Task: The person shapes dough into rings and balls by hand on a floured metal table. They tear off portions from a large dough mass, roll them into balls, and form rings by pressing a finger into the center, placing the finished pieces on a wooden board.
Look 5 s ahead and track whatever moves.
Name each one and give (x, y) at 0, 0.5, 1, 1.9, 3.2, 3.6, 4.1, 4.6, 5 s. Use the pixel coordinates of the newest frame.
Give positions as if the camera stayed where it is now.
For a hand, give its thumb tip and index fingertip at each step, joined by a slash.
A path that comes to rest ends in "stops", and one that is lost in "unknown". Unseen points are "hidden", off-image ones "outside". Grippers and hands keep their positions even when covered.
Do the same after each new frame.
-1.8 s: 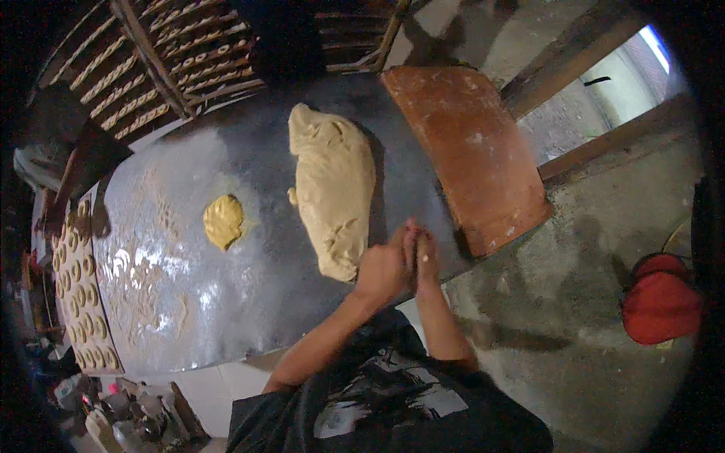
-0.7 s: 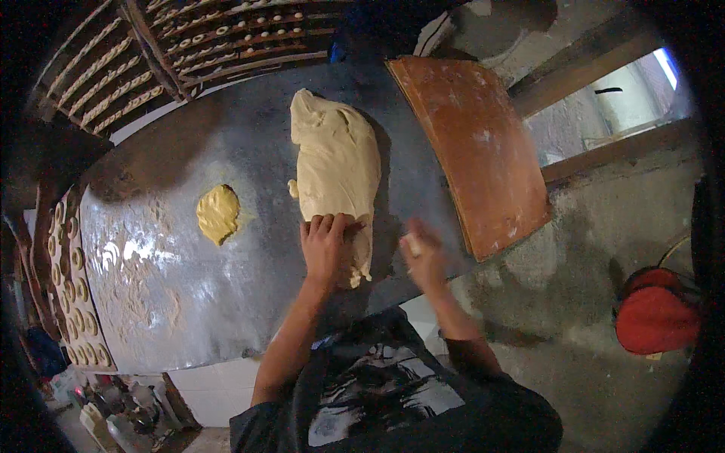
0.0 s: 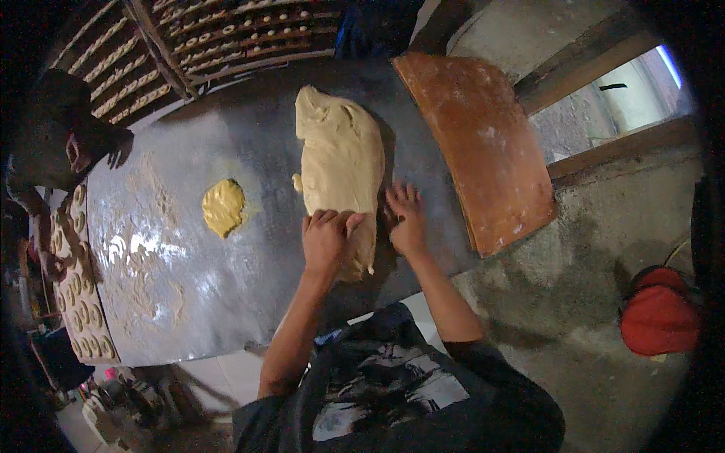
large dough mass: (340, 173) (340, 181) (325, 178) (344, 180) (340, 165) (335, 173) (340, 174) (339, 180) (339, 180)
small dough ball: (426, 228) (478, 200) (532, 170) (495, 225) stops
small dough ball: hidden hidden hidden hidden hidden (406, 266) (408, 249) (410, 230) (411, 214)
left hand: (353, 218)/(350, 217) (283, 289)/(291, 291) (348, 264)/(319, 253) (421, 304)/(419, 299) (390, 247)/(381, 240) (370, 250)/(364, 248) (359, 265)/(363, 252) (330, 296)/(337, 294) (316, 290)/(305, 279)
right hand: (387, 210)/(390, 190) (401, 189)/(407, 170) (507, 174)/(508, 155) (417, 324)/(419, 316) (403, 267)/(408, 254) (405, 263)/(408, 237) (389, 233)/(396, 209) (389, 206)/(394, 186) (414, 201)/(431, 181)

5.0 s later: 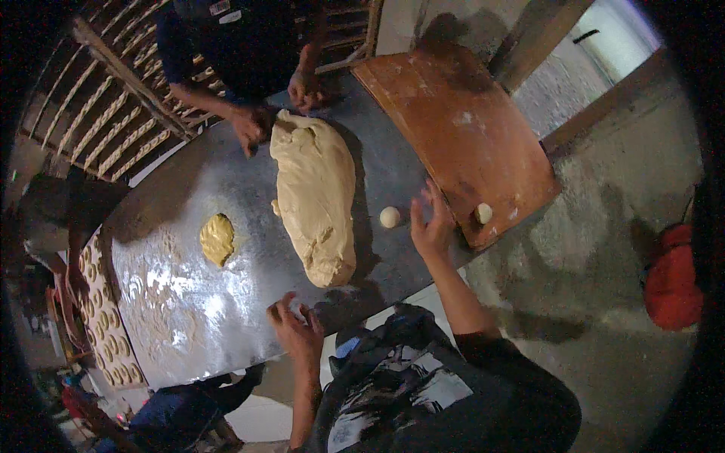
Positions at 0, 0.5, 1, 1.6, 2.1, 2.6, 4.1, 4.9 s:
small dough ball: (390, 217) (470, 169) (459, 169) stops
left hand: (306, 304)/(294, 295) (326, 270)/(310, 260) (419, 319)/(421, 292) (336, 269)/(338, 266) (310, 293)/(310, 272) (298, 296)/(301, 288) (331, 292)/(319, 281) (361, 277)/(354, 279)
right hand: (390, 204)/(405, 180) (466, 166)/(481, 141) (363, 283)/(352, 290) (393, 272)/(396, 258) (378, 231)/(381, 205) (382, 208)/(388, 186) (461, 264)/(467, 246) (412, 329)/(414, 322)

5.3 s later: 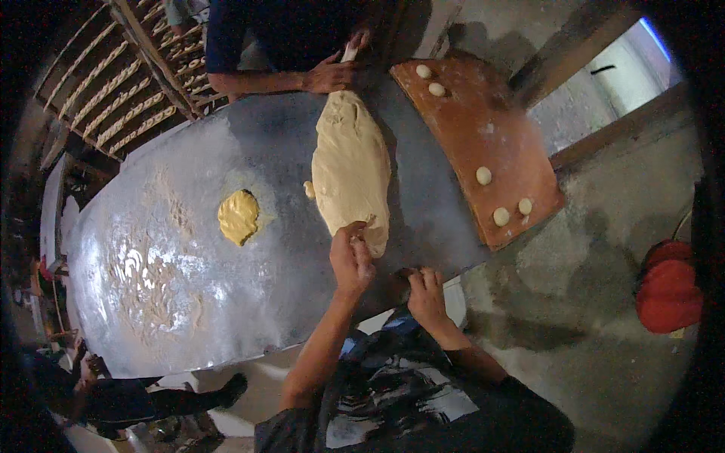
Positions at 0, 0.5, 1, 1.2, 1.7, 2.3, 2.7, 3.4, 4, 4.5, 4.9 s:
small dough ball: hidden hidden hidden hidden (424, 275) (428, 243) (429, 248) (432, 258) (427, 240) (423, 226) (527, 161)
left hand: (368, 239)/(364, 228) (398, 253)/(395, 245) (390, 264)/(396, 252) (407, 268)/(405, 255) (363, 188)/(358, 186) (338, 232)/(338, 227) (408, 248)/(407, 234) (386, 264)/(384, 257) (387, 269)/(394, 247) (332, 302)/(316, 288) (364, 262)/(341, 251)
right hand: (407, 266)/(413, 246) (415, 289)/(420, 277) (417, 240)/(420, 220) (436, 272)/(436, 263) (419, 270)/(424, 261) (411, 233)/(416, 210) (393, 252)/(392, 250) (415, 252)/(425, 230) (412, 221)/(420, 197) (428, 228)/(443, 211) (506, 173)/(518, 163)

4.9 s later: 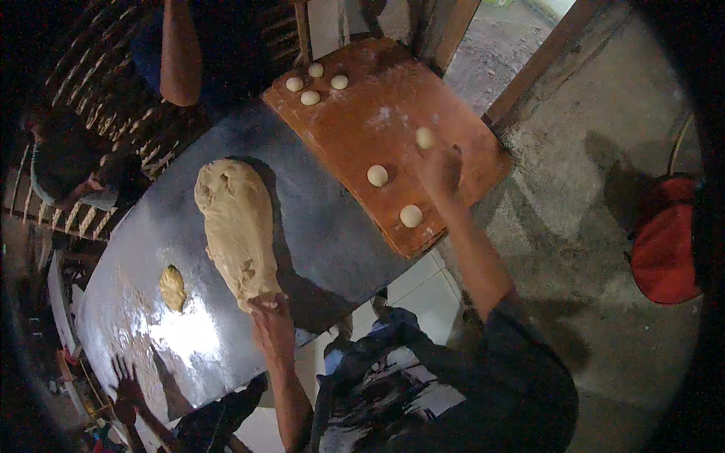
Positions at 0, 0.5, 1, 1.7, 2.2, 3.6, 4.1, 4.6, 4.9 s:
small dough ball: (424, 138) (410, 157) stops
small dough ball: hidden hidden (357, 321) (331, 271) hidden hidden (480, 146) (470, 170) (470, 170)
left hand: (276, 304)/(255, 299) (335, 376)/(326, 343) (294, 303)/(293, 304) (280, 320)/(280, 318) (287, 322)/(286, 318) (270, 327)/(261, 317) (272, 308)/(250, 301) (292, 346)/(278, 326) (335, 334)/(334, 315)
right hand: (398, 164)/(413, 145) (272, 319)/(271, 321) (345, 319)/(348, 304) (322, 269)/(320, 248) (304, 264)/(309, 238) (310, 231)/(313, 202) (451, 149)/(464, 134) (279, 308)/(276, 323) (328, 316)/(322, 319)

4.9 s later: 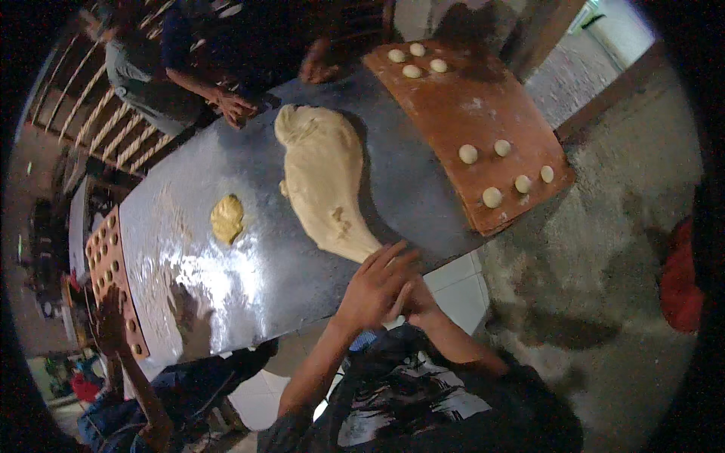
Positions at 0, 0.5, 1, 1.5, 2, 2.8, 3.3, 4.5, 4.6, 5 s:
large dough mass: (324, 179) (317, 176) (307, 179) (314, 179) (318, 177) (315, 183) (315, 183) (331, 175) (325, 176) (316, 170)
small dough ball: hidden hidden hidden hidden hidden (394, 233) (388, 204) (565, 163) stops
left hand: (407, 291)/(411, 271) (355, 261)/(351, 262) (349, 271)/(354, 252) (381, 249)/(374, 244) (341, 206)/(337, 188) (304, 266)/(310, 268) (290, 269)/(301, 275) (431, 309)/(425, 277) (424, 303)/(420, 279) (342, 231)/(343, 232)
right hand: (391, 279)/(383, 281) (385, 262)/(394, 246) (372, 222)/(380, 195) (410, 248)/(412, 246) (397, 236)/(406, 224) (388, 217)/(391, 195) (381, 192)/(387, 169) (354, 281)/(347, 293) (364, 285)/(358, 296) (411, 290)/(415, 285)

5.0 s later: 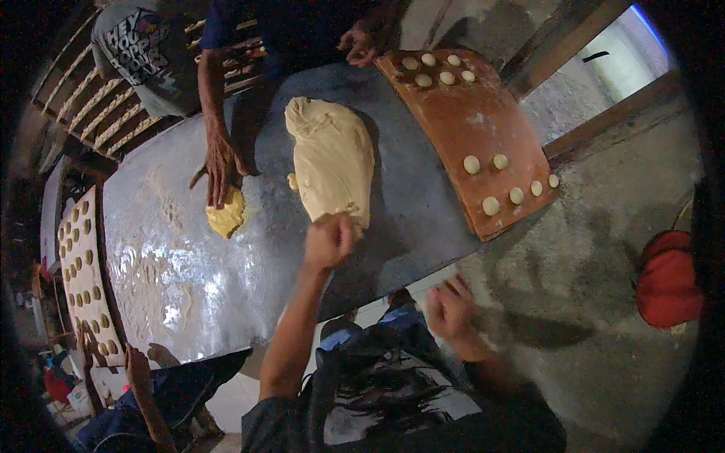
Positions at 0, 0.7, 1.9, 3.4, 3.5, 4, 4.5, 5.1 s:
small dough ball: (435, 298) (418, 242) hidden (398, 197) (434, 160) (520, 163) stops
left hand: (356, 228)/(356, 229) (421, 254)/(411, 238) (309, 232)/(313, 229) (325, 263)/(299, 251) (341, 255)/(314, 240) (343, 274)/(331, 257) (420, 268)/(415, 263) (359, 264)/(368, 241)
right hand: (422, 290)/(424, 285) (430, 210)/(420, 220) (393, 216)/(405, 191) (397, 194)/(407, 184) (430, 162)/(439, 156) (430, 230)/(424, 235) (417, 273)/(411, 284) (381, 202)/(389, 177)

